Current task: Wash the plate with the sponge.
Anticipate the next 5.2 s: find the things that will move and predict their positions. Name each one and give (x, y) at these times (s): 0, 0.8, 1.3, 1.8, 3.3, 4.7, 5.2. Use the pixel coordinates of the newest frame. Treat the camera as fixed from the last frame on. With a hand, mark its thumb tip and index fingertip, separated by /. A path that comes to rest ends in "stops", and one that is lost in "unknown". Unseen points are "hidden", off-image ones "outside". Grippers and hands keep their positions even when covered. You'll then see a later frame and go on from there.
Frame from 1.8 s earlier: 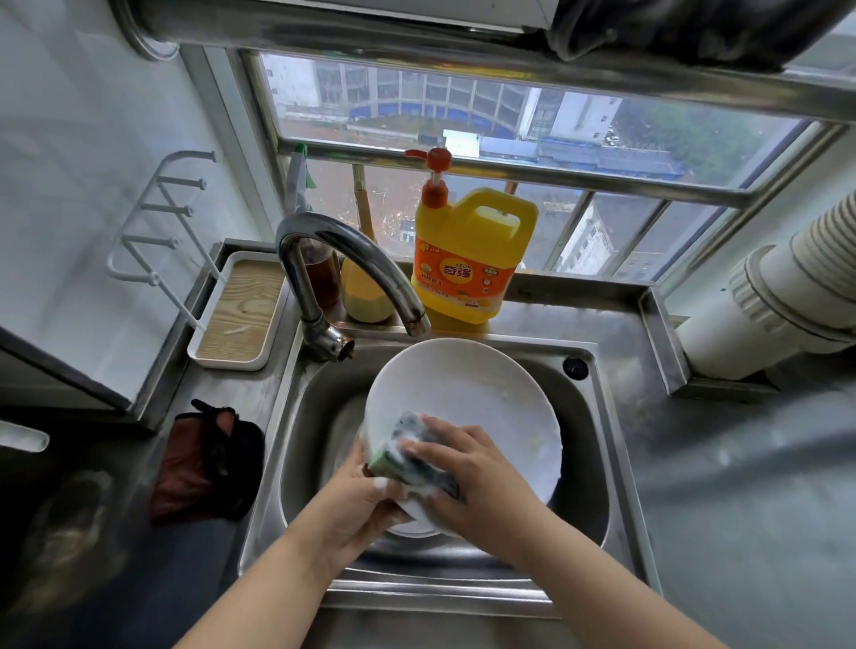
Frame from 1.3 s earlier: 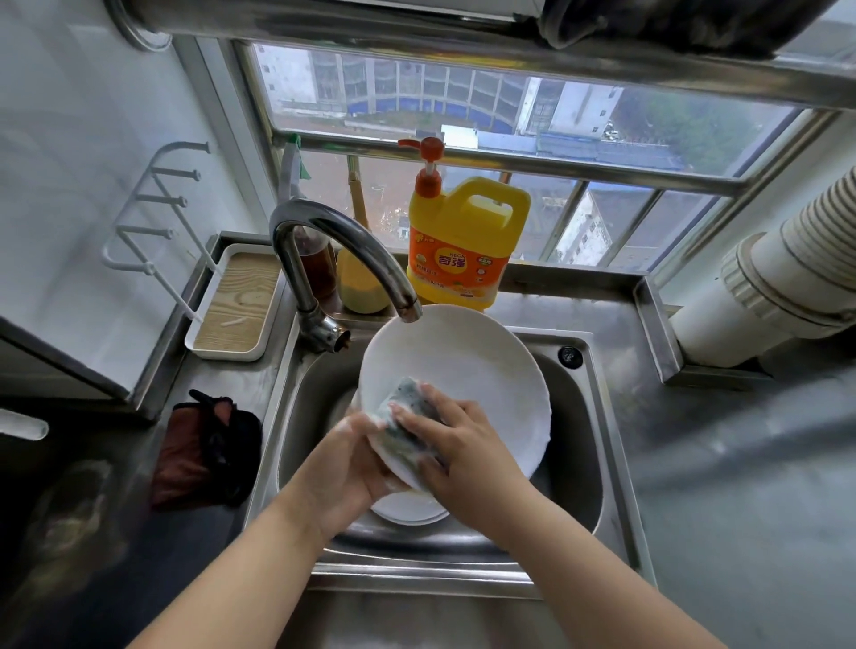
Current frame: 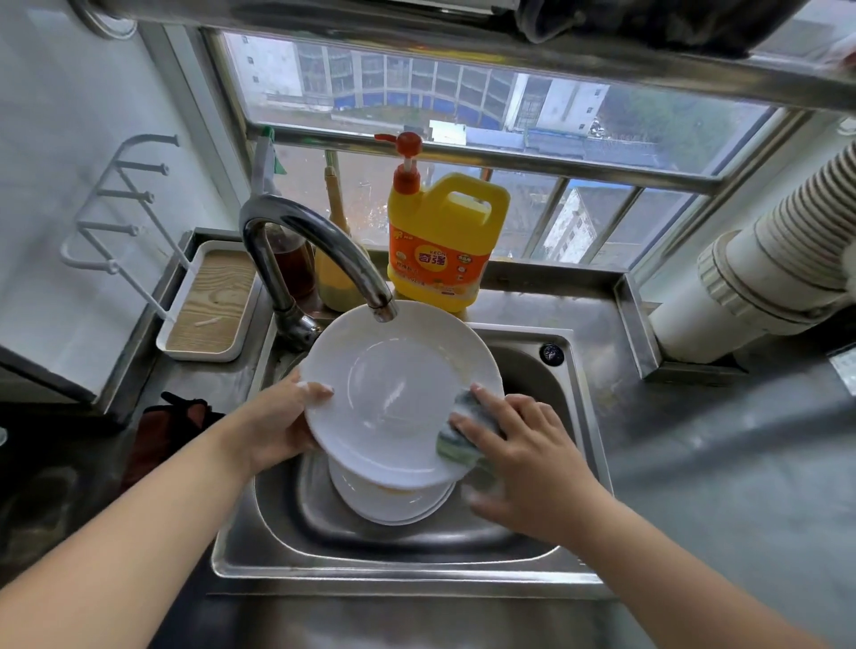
white plate: (401, 393) (415, 384) (415, 388) (400, 398) (401, 397) (424, 432) (408, 430)
green sponge: (467, 428) (457, 417) (429, 431) (428, 461) (472, 427) (416, 341) (467, 447)
left hand: (337, 391)/(347, 365) (395, 423)/(392, 383) (407, 448)/(412, 404) (377, 457)/(388, 416) (357, 435)/(362, 380) (369, 474)/(383, 405) (361, 453)/(360, 393)
right hand: (466, 483)/(461, 424) (463, 436)/(451, 405) (442, 452)/(424, 414) (444, 498)/(426, 441) (479, 452)/(468, 407) (422, 363)/(416, 319) (469, 464)/(466, 416)

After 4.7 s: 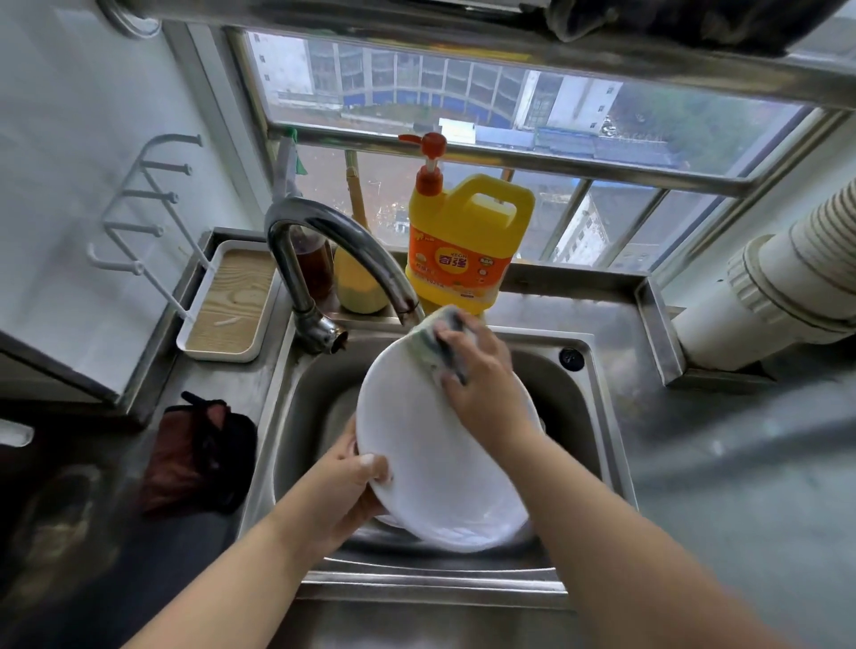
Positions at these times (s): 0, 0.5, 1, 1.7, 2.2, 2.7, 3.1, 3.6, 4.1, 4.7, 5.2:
white plate: (448, 439) (431, 436) (427, 431) (460, 436) (472, 438) (470, 430) (454, 421) (423, 406) (441, 412) (430, 435) (439, 423)
green sponge: (439, 345) (490, 454) (506, 411) (481, 378) (457, 369) (428, 379) (498, 368) (537, 487) (521, 453) (500, 446) (472, 381)
left hand: (394, 481)/(407, 411) (384, 459)/(383, 397) (357, 413)/(362, 387) (389, 411)/(398, 390) (399, 400)/(410, 384) (396, 398)/(413, 380) (378, 389)/(390, 371) (337, 391)/(360, 381) (406, 446)/(380, 390) (397, 393)/(408, 412) (412, 384)/(435, 385)
right hand: (444, 367)/(438, 323) (492, 471)/(488, 422) (516, 438)/(495, 401) (481, 391)/(481, 346) (455, 382)/(457, 341) (428, 392)/(426, 352) (501, 384)/(497, 342) (509, 491)/(501, 396) (491, 457)/(496, 393) (496, 449)/(493, 376) (456, 403)/(470, 341)

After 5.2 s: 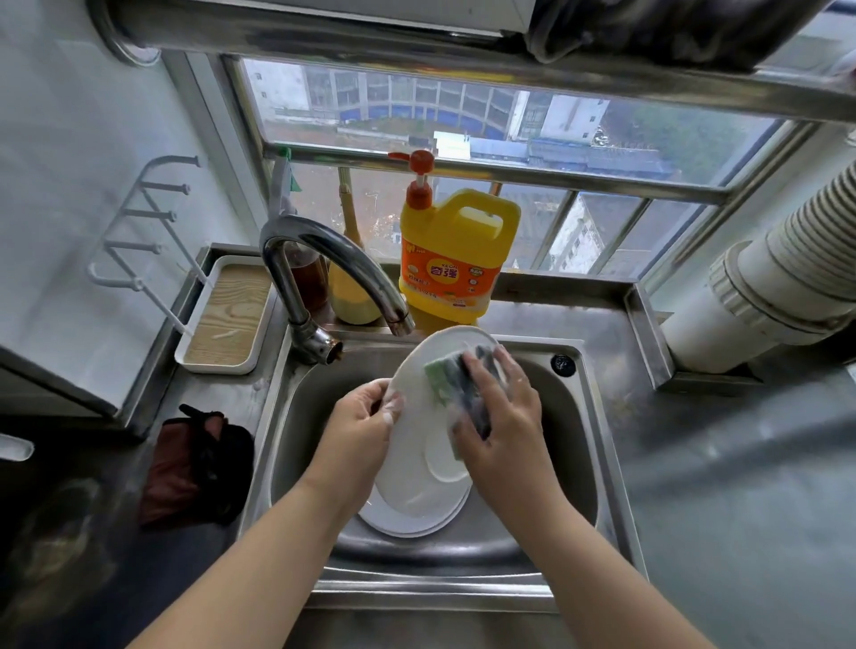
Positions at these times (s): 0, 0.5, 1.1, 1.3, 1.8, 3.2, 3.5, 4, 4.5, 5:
white plate: (431, 428) (440, 435) (437, 427) (431, 421) (441, 441) (441, 430) (436, 439) (424, 441) (419, 426) (435, 455)
green sponge: (461, 387) (411, 370) (501, 358) (514, 394) (464, 341) (519, 381) (452, 348) (474, 344) (489, 396) (465, 352)
left hand: (404, 391)/(426, 391) (407, 405)/(427, 385) (396, 390)/(412, 399) (388, 392)/(398, 402) (414, 380)/(435, 375) (391, 442)/(400, 417) (407, 372)/(431, 383) (400, 387)/(421, 410) (379, 388)/(407, 399) (402, 373)/(417, 389)
right hand: (447, 408)/(459, 348) (414, 390)/(408, 340) (490, 358)/(510, 326) (504, 385)/(523, 360) (454, 361)/(459, 299) (507, 371)/(517, 340) (438, 364)/(447, 303) (465, 345)/(483, 312) (487, 383)/(491, 370) (460, 352)/(465, 306)

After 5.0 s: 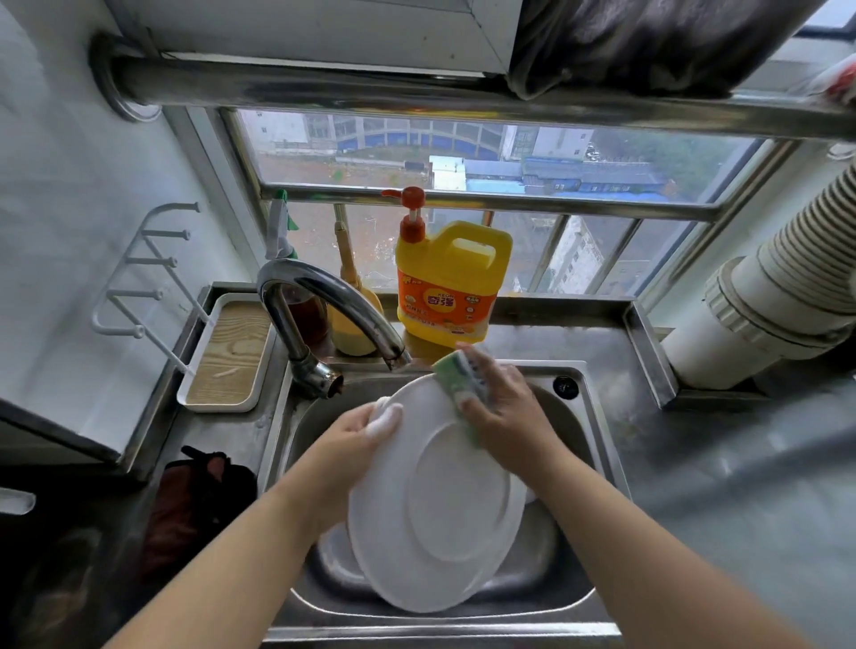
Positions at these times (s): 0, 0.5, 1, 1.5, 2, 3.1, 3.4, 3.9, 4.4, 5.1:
white plate: (437, 491) (430, 486) (422, 456) (438, 495) (425, 489) (442, 481) (435, 475) (425, 481) (440, 482) (427, 494)
green sponge: (463, 383) (417, 397) (499, 420) (467, 396) (410, 403) (462, 395) (451, 377) (463, 377) (509, 401) (458, 384)
left hand: (400, 409)/(416, 424) (398, 416)/(423, 431) (384, 408)/(408, 434) (412, 410)/(412, 428) (395, 423)/(406, 444) (412, 408)/(437, 411) (405, 409)/(438, 414) (390, 418)/(423, 428) (400, 431)/(415, 420) (389, 425)/(423, 443)
right hand: (458, 384)/(461, 336) (410, 418)/(415, 360) (491, 409)/(486, 394) (461, 405)/(464, 352) (399, 425)/(408, 366) (447, 406)/(461, 355) (436, 384)/(453, 340) (453, 380)/(459, 353) (495, 411)/(493, 372) (446, 388)/(458, 356)

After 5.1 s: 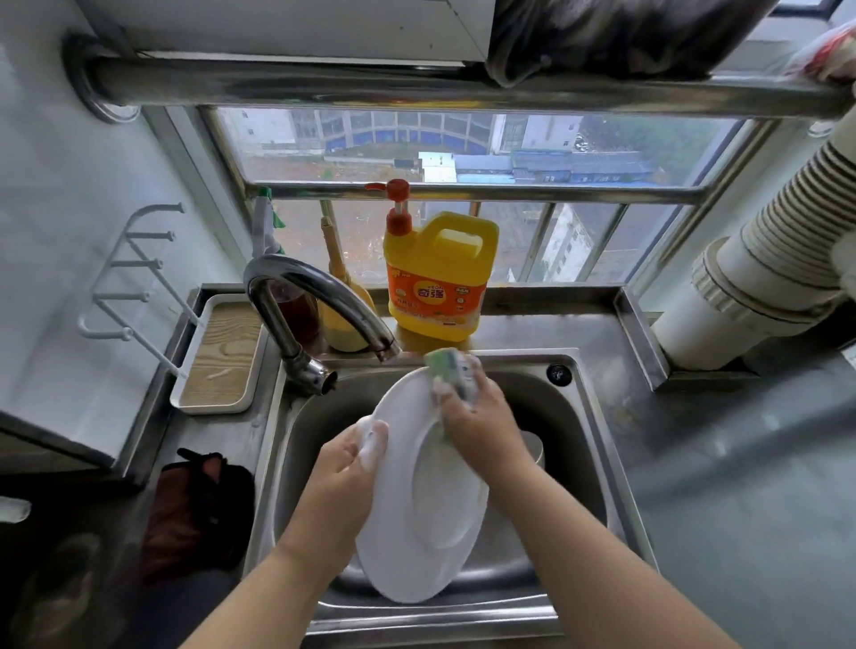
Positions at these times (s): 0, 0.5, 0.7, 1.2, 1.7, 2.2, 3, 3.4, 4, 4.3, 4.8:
white plate: (423, 483) (447, 486) (444, 479) (428, 481) (435, 470) (428, 466) (411, 453) (427, 435) (452, 425) (453, 435) (405, 469)
green sponge: (452, 375) (508, 401) (455, 378) (455, 367) (506, 404) (475, 431) (465, 458) (513, 465) (501, 514) (512, 541) (538, 481)
left hand: (383, 417)/(417, 433) (392, 444)/(405, 455) (402, 406)/(427, 426) (388, 416)/(408, 445) (386, 416)/(400, 418) (360, 415)/(395, 413) (362, 419)/(388, 417) (396, 433)/(391, 445) (388, 460)/(392, 458) (397, 500)/(403, 478) (339, 507)/(347, 490)
right hand: (440, 379)/(451, 346) (490, 407)/(491, 372) (437, 397)/(444, 340) (442, 373)/(451, 338) (485, 402)/(492, 373) (470, 439)/(474, 382) (459, 465)/(460, 406) (498, 469)/(470, 405) (485, 510)/(471, 464) (503, 536)/(481, 488) (529, 472)/(526, 442)

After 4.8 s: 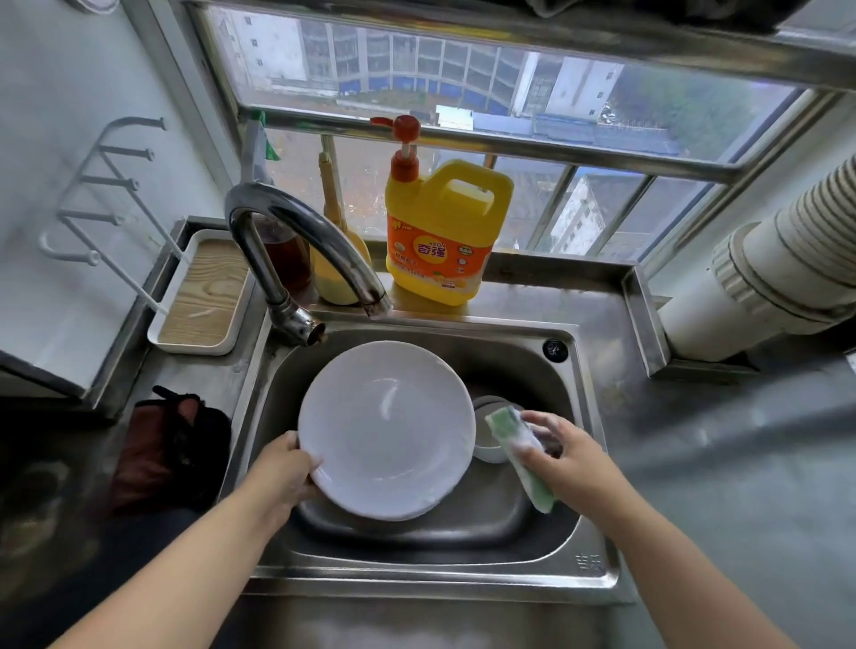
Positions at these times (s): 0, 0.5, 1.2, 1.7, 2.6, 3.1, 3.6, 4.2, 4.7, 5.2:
white plate: (387, 428) (375, 439) (374, 440) (374, 438) (348, 434) (360, 434) (386, 439) (394, 443) (343, 418) hidden
green sponge: (520, 454) (486, 411) (465, 395) (491, 411) stops
stack of dirty white plates: (408, 514) (408, 514) (408, 514) (417, 493) (432, 457) (523, 407) (545, 397) (501, 412) (431, 442) (403, 454)
left hand: (316, 459)/(325, 443) (309, 459)/(317, 444) (310, 463)/(318, 447) (307, 463)/(315, 446) (269, 467)/(279, 452) (287, 454)/(294, 443) (319, 435)/(305, 418) (355, 430)/(339, 430) (356, 441)/(352, 438) (333, 453)/(326, 447)
right hand: (512, 445)/(513, 415) (488, 414)/(506, 388) (474, 410)/(480, 400) (457, 474)/(468, 475) (464, 458)/(463, 451) (592, 407)/(585, 396) (637, 415)/(625, 408) (566, 420)/(567, 425) (499, 458)/(491, 447) (472, 465)/(465, 457)

